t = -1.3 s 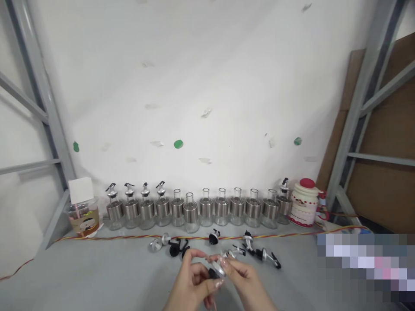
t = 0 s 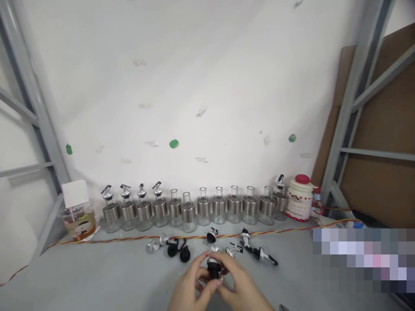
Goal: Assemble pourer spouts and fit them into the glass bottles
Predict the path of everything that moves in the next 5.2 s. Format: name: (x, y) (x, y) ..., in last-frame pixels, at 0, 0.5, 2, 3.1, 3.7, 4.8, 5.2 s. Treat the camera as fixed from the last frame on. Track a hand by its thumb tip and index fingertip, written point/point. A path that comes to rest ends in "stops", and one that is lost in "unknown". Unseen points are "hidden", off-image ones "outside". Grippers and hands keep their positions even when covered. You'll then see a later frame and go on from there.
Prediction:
silver pourer spout with black stopper: (215, 266) (214, 280) (217, 287) hidden (157, 235) (211, 276) (211, 283)
left hand: (214, 278)/(210, 255) (218, 298)/(208, 290) (224, 298)/(214, 294) unknown
right hand: (217, 283)/(206, 256) (217, 303)/(210, 285) outside/(213, 293) (200, 244)/(187, 241) (189, 248)/(185, 247) (212, 257)/(213, 252) (212, 262)/(214, 257)

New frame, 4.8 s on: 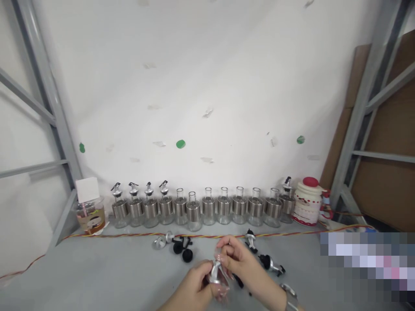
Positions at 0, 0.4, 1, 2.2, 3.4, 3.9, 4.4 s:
silver pourer spout with black stopper: (217, 274) (217, 280) (165, 237) (163, 233) (215, 275) (215, 275) (219, 275)
small black spout lever: (188, 243) (188, 243) (188, 243) (188, 239) (219, 273) (216, 273) (222, 271)
left hand: (225, 292)/(226, 283) (225, 295)/(226, 290) (164, 224)/(168, 227) (171, 224)/(172, 230) (217, 275)/(217, 274) (216, 272)/(219, 277) (219, 267)/(218, 282)
right hand: (218, 255)/(219, 251) (218, 261)/(219, 256) (203, 247)/(190, 244) (191, 236)/(188, 236) (227, 260)/(231, 262) (227, 262)/(229, 255) (224, 263)/(230, 281)

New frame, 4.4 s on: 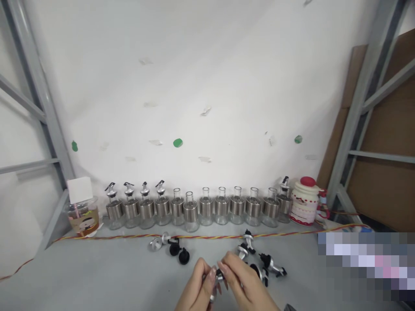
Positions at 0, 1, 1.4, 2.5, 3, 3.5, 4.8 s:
silver pourer spout with black stopper: (216, 278) (208, 289) (238, 222) (228, 228) stops
silver pourer spout body: (165, 238) (165, 238) (167, 235) (171, 226) (203, 256) (204, 255) (200, 257)
black round stopper: (184, 257) (184, 257) (184, 257) (208, 260) (208, 261) (207, 257) (204, 261)
small black spout lever: (219, 274) (215, 273) (235, 219) hidden hidden hidden hidden
left hand: (216, 270)/(215, 285) (206, 253)/(210, 260) (171, 227)/(170, 215) (171, 224)/(173, 226) (204, 251)/(208, 248) (213, 266)/(209, 246) (208, 271)/(214, 257)
right hand: (222, 265)/(227, 284) (215, 277)/(212, 277) (237, 221)/(232, 218) (211, 255)/(211, 257) (208, 272)/(205, 264) (216, 273)/(207, 259) (208, 283)/(203, 267)

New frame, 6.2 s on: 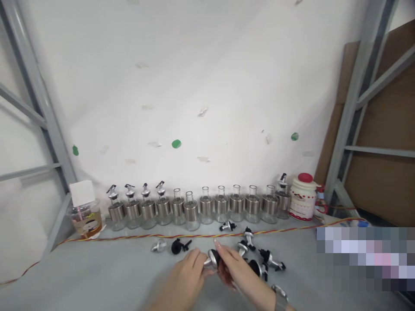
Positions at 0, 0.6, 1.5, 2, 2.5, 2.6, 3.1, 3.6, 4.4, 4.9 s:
silver pourer spout body: (210, 260) (210, 264) (211, 254) (213, 256) (208, 260) (207, 262) (203, 256) (212, 266) (213, 269) (159, 229)
black round stopper: (216, 258) (216, 264) (217, 254) (218, 256) (215, 259) (213, 262) (206, 256) (213, 273) (216, 274) (160, 227)
left hand: (206, 270)/(208, 266) (208, 255)/(206, 275) (209, 257)/(212, 250) (205, 259)/(210, 263) (207, 252)/(203, 269) (207, 251)/(204, 268) (210, 260)/(208, 242) (209, 282)/(217, 264) (217, 269)/(218, 273) (160, 218)/(158, 225)
right hand: (215, 242)/(217, 264) (215, 247)/(216, 265) (217, 242)/(219, 261) (216, 239)/(221, 260) (214, 249)/(222, 265) (214, 253)/(221, 268) (210, 278)/(211, 266) (220, 282)/(215, 275) (217, 290)/(225, 278) (198, 253)/(194, 245)

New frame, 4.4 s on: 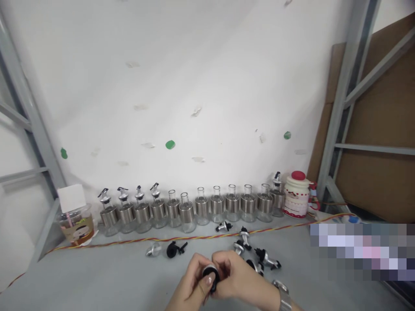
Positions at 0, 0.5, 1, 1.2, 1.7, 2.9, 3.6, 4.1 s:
silver pourer spout body: (209, 272) (153, 233) (156, 237) (162, 239) (205, 266) (210, 267) (172, 229) (176, 236)
black round stopper: (211, 277) (154, 231) (156, 233) (163, 235) hidden (203, 270) hidden hidden
small black spout lever: (184, 246) (184, 246) (184, 246) (184, 246) (184, 246) (184, 246) (184, 246) (196, 258)
left hand: (212, 272)/(214, 276) (154, 221)/(152, 229) (156, 227)/(153, 230) (165, 227)/(163, 231) (209, 276)/(210, 260) (210, 272)/(211, 250) (177, 233)/(174, 225) (181, 238)/(181, 235)
right hand: (213, 294)/(221, 281) (194, 256)/(190, 248) (193, 251)/(183, 248) (203, 254)/(192, 254) (220, 243)/(219, 252) (218, 252)/(221, 249) (199, 251)/(201, 242) (204, 253)/(210, 256)

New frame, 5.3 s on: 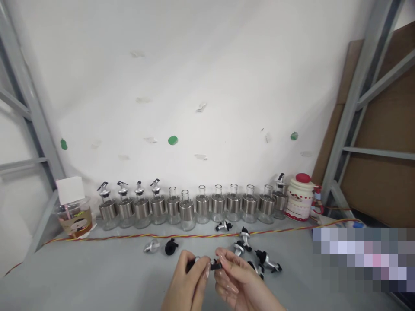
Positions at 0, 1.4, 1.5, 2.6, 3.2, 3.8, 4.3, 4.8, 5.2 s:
silver pourer spout body: (205, 266) (206, 274) (207, 275) (210, 278) (210, 277) (209, 279) (207, 274) (241, 226) (235, 224)
small black spout lever: (216, 264) (210, 273) (210, 273) (212, 270) (214, 275) (210, 274) (209, 271) hidden hidden
left hand: (207, 270)/(213, 264) (205, 265)/(207, 285) (205, 265)/(207, 284) unknown
right hand: (223, 258)/(220, 257) (215, 263)/(217, 278) (216, 264)/(217, 277) (216, 272)/(216, 279) (218, 270)/(220, 283) (217, 272)/(219, 289) (213, 264)/(212, 289) (236, 220)/(240, 228) (196, 237)/(190, 236)

